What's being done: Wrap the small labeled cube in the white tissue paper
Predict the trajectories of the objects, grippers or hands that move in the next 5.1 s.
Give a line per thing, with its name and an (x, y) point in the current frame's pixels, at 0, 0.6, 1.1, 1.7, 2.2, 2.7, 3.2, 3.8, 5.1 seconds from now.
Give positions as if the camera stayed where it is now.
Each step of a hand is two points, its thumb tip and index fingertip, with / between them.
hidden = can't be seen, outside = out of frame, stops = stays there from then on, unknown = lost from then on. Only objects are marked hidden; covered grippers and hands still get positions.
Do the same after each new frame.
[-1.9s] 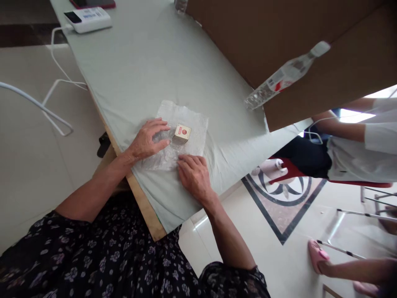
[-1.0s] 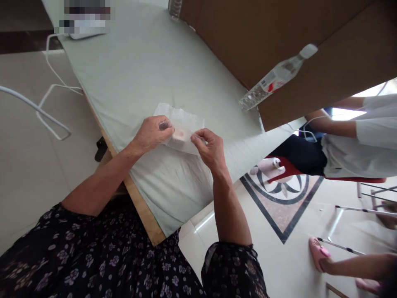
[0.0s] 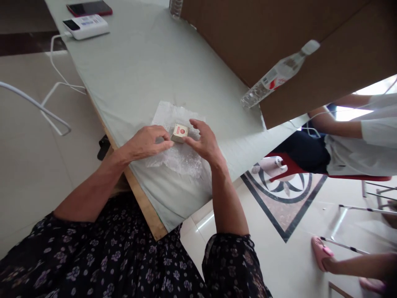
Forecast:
small labeled cube: (180, 133) (179, 142) (177, 142) (180, 141) (180, 141) (182, 142) hidden hidden hidden
white tissue paper: (176, 139) (176, 139) (176, 137) (182, 128) (183, 125) (183, 128) (181, 127) (177, 125) (190, 129)
left hand: (171, 146)/(169, 145) (166, 152)/(168, 147) (159, 156)/(162, 157) (178, 139)/(172, 139) (178, 136)/(172, 137) (177, 136)/(173, 138) (165, 133)/(157, 135) (161, 138)/(150, 134) (171, 142)/(178, 143)
right hand: (182, 136)/(185, 125) (173, 148)/(177, 135) (179, 171)/(176, 166) (186, 139)/(188, 143) (187, 138)/(188, 142) (193, 139)/(189, 139) (174, 146)/(172, 139) (172, 144)/(172, 142) (180, 149)/(177, 142)

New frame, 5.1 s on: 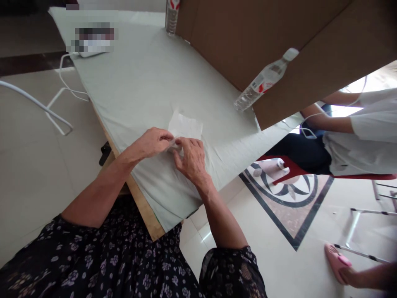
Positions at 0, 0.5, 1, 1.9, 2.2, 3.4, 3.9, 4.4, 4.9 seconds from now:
white tissue paper: (185, 131) (187, 135) (186, 135) (187, 134) (187, 133) (181, 133) (183, 128) (183, 133) (177, 147)
left hand: (167, 143)/(174, 144) (172, 143)/(176, 143) (172, 144)/(176, 145) (172, 144)/(177, 145) (172, 144)/(177, 145) (174, 145)/(177, 135) (177, 145)/(186, 141) (175, 145)/(179, 139) (175, 146)/(176, 139)
right hand: (176, 150)/(173, 143) (200, 148)/(200, 143) (187, 146)/(198, 136) (186, 145)/(193, 131) (186, 142)/(193, 127) (186, 132)/(194, 126) (182, 129)/(187, 129) (182, 131)/(182, 131) (174, 154)/(174, 144)

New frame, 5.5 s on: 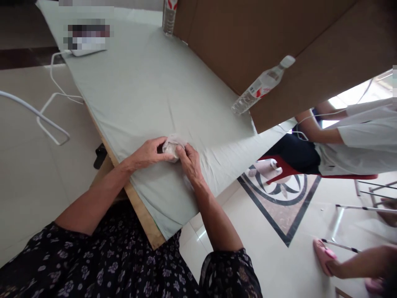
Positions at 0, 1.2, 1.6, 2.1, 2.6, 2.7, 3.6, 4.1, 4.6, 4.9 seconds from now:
small labeled cube: (172, 151) (169, 152) (165, 150) (170, 153) (181, 129) (179, 132) (182, 132) (183, 133) (179, 131) (179, 131)
white tissue paper: (173, 148) (170, 150) (166, 149) (170, 152) (180, 129) stops
left hand: (175, 155)/(173, 149) (172, 148)/(176, 143) (168, 137)/(172, 142) (170, 140)/(173, 147) (159, 132)/(164, 133) (160, 133)/(164, 133) (166, 143)/(168, 134) (167, 130)/(171, 121) (155, 162)/(160, 148) (148, 164)/(152, 155)
right hand: (176, 146)/(174, 149) (174, 134)/(173, 138) (170, 147)/(166, 145) (167, 156)/(167, 147) (178, 137)/(179, 128) (177, 138)/(180, 127) (177, 139)/(187, 123) (178, 140)/(188, 124) (204, 129)/(201, 125) (224, 134)/(219, 134)

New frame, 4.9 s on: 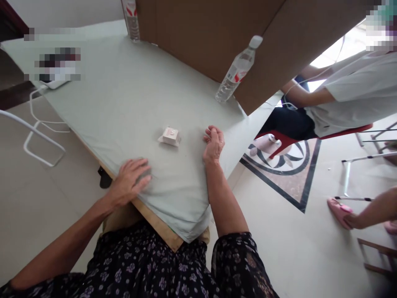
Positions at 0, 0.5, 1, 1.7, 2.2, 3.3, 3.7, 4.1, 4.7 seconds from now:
small labeled cube: (170, 136) (172, 139) (168, 146) (173, 148) (175, 147) (174, 150) stops
white tissue paper: (170, 137) (172, 139) (168, 147) (174, 149) (177, 140) (176, 140) (179, 140) (178, 138) (175, 149)
left hand: (149, 175)/(151, 165) (166, 146)/(166, 123) (164, 153)/(168, 130) (172, 148)/(170, 135) (173, 153)/(171, 139) (163, 142)/(163, 146) (151, 143)/(151, 144) (164, 144)/(166, 131) (165, 159)/(171, 145)
right hand: (214, 127)/(209, 128) (169, 147)/(176, 126) (170, 146)/(170, 143) (176, 128)/(175, 132) (180, 107)/(179, 113) (185, 143)/(184, 146) (200, 149)/(201, 142) (181, 150)/(182, 141) (174, 161)/(174, 148)

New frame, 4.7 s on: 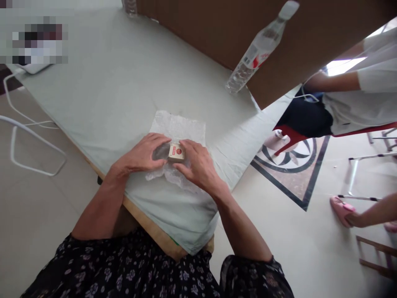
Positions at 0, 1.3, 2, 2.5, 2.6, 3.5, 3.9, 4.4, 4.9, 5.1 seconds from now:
small labeled cube: (176, 153) (224, 144) (199, 137) (175, 147) (175, 147) (177, 148) (178, 149) (178, 155) (173, 156) hidden
white tissue paper: (177, 149) (175, 147) (174, 148) (174, 148) (174, 148) (175, 135) (178, 132) (179, 139) stops
left hand: (165, 160)/(172, 144) (165, 161)/(165, 137) (166, 165)/(163, 136) (166, 165)/(164, 136) (166, 165)/(165, 136) (172, 154)/(170, 156) (177, 145)/(172, 150) (177, 149)/(175, 153) (174, 149)/(172, 148) (161, 148)/(163, 138)
right hand: (175, 162)/(176, 147) (198, 175)/(198, 166) (193, 147)/(201, 128) (173, 154)/(173, 136) (172, 154)/(173, 136) (188, 154)/(187, 157) (184, 147)/(186, 151) (185, 151)/(186, 154) (178, 162)/(172, 156) (174, 160)/(169, 152)

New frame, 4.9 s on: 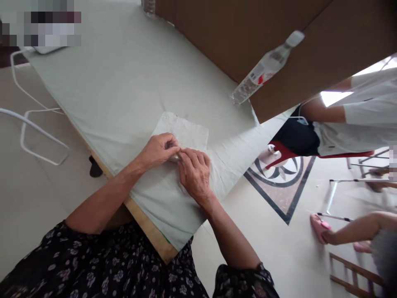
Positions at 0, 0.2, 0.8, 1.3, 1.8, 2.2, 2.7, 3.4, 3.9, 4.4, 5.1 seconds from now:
white tissue paper: (181, 138) (182, 137) (180, 136) (187, 136) (192, 143) (192, 143) (193, 141) (184, 140) (184, 139) (186, 141) (188, 147)
left hand: (178, 147)/(176, 147) (165, 145)/(168, 135) (158, 143)/(147, 140) (167, 145)/(159, 148) (174, 154)/(179, 153) (179, 152)/(181, 147) (180, 154)/(183, 153) (178, 159)/(185, 139) (181, 155)/(183, 141) (178, 157)/(186, 141) (178, 154)/(179, 142)
right hand: (180, 161)/(175, 155) (176, 159)/(172, 150) (172, 155)/(173, 151) (171, 155)/(172, 150) (188, 161)/(186, 154) (196, 157)/(208, 147) (194, 150)/(207, 137) (181, 163)/(186, 135) (189, 164)/(186, 139) (184, 136)/(190, 138) (181, 139)/(182, 145)

